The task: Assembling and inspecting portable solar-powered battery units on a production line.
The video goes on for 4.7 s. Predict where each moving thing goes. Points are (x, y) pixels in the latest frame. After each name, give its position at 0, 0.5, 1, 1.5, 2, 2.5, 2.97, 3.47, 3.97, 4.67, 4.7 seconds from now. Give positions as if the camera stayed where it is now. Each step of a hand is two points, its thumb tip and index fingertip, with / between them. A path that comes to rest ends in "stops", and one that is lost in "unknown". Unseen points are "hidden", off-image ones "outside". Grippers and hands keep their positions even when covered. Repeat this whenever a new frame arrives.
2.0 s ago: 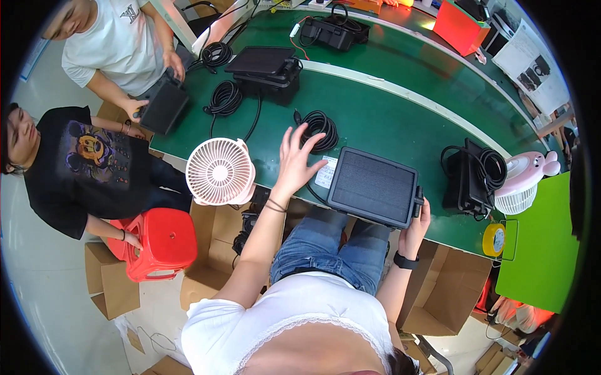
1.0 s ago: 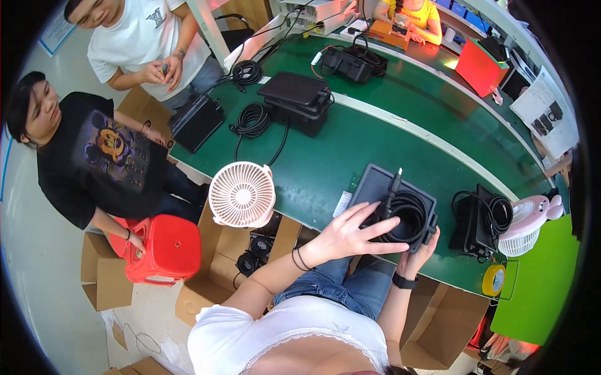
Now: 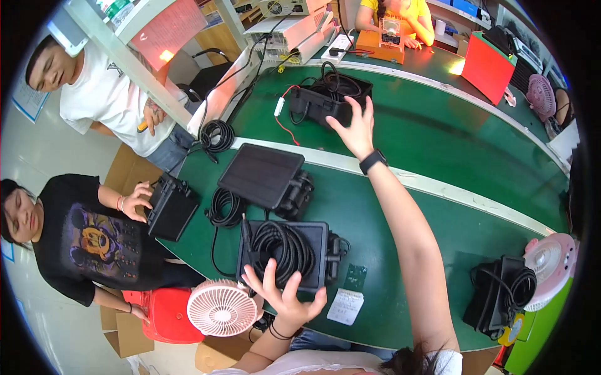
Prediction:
coiled black cable: (280, 251) (278, 252) (282, 247) (286, 263) stops
black solar battery unit: (331, 101) (359, 128) (451, 297) (431, 354) (436, 351) (434, 354) (431, 349) (431, 348) (434, 365) outside outside
coiled black cable: (332, 85) (361, 112) (452, 255) (430, 313) (439, 330) (404, 248) stops
left hand: (321, 286)/(296, 270) (320, 283)/(300, 267) (321, 269)/(304, 252) (382, 326)/(395, 311) (423, 328)/(429, 322) (391, 267)/(387, 239) (374, 356)/(367, 348) (371, 368)/(384, 351) (403, 358)/(409, 337) (393, 352)/(399, 340) (392, 352)/(401, 339)
right hand: (330, 122)/(349, 101) (363, 149)/(380, 141) (434, 281)/(454, 282) (412, 340)/(430, 342) (414, 341)/(428, 345) (417, 348)/(435, 348) (415, 352)/(431, 352) (414, 353)/(429, 353) (417, 352)/(430, 352) (457, 311)/(471, 293) (459, 301)/(472, 285)

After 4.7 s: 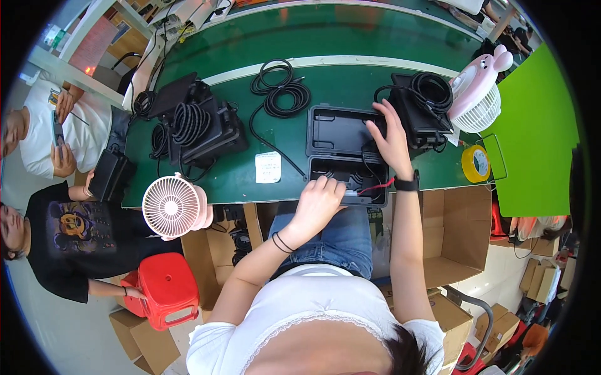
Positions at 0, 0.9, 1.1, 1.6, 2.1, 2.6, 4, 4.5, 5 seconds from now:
black solar battery unit: (347, 156) (343, 143) (342, 142) (343, 138) (341, 141) (344, 141) (347, 137) stops
left hand: (341, 206)/(339, 186) (339, 188)/(322, 162) (324, 182)/(301, 152) (317, 160)/(304, 148) (314, 161)/(312, 147) (318, 156)/(300, 133) (327, 151)/(300, 123) (326, 155)/(305, 124) (323, 157)/(304, 127)
right hand: (372, 126)/(377, 110) (382, 132)/(379, 126) (383, 134)/(378, 131) (371, 144)/(369, 147) (372, 142)/(370, 146) (393, 156)/(387, 150) (389, 150)/(394, 133) (386, 143)/(397, 129) (384, 153)/(398, 131)

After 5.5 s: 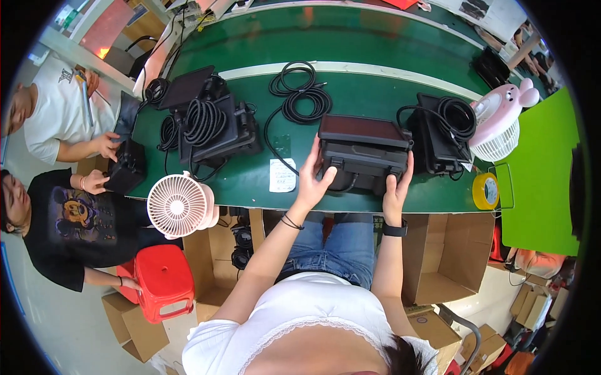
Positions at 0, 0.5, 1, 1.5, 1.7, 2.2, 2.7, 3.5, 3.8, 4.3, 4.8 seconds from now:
black solar battery unit: (363, 153) (365, 151) (375, 148) (371, 143) (357, 147) (317, 160) (334, 161) (357, 167) stops
left hand: (335, 168)/(315, 135) (335, 163)/(316, 131) (373, 181)/(382, 154) (341, 151)/(328, 131) (327, 161)/(315, 138) (286, 155)/(311, 151) (299, 160)/(302, 148) (313, 188)/(310, 171) (324, 170)/(309, 143) (329, 177)/(311, 145) (328, 178)/(311, 146)
right hand: (391, 174)/(410, 152) (391, 169)/(412, 149) (398, 167)/(412, 150) (409, 160)/(411, 147) (401, 165)/(403, 149) (325, 221)/(324, 202) (368, 191)/(387, 171) (404, 173)/(404, 167) (407, 171)/(408, 165) (409, 174)/(409, 166) (409, 173)/(408, 170)

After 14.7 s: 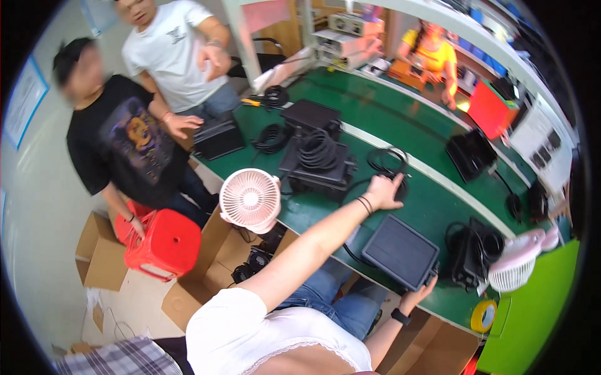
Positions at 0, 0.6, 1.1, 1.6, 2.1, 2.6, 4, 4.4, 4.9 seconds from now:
coiled black cable: (389, 174) (373, 161) (349, 171) (368, 189) (378, 211) stops
left hand: (402, 203)/(399, 172) (367, 167)/(361, 139) (337, 183)/(334, 156) (360, 220)/(360, 196) (349, 222)/(355, 219) stops

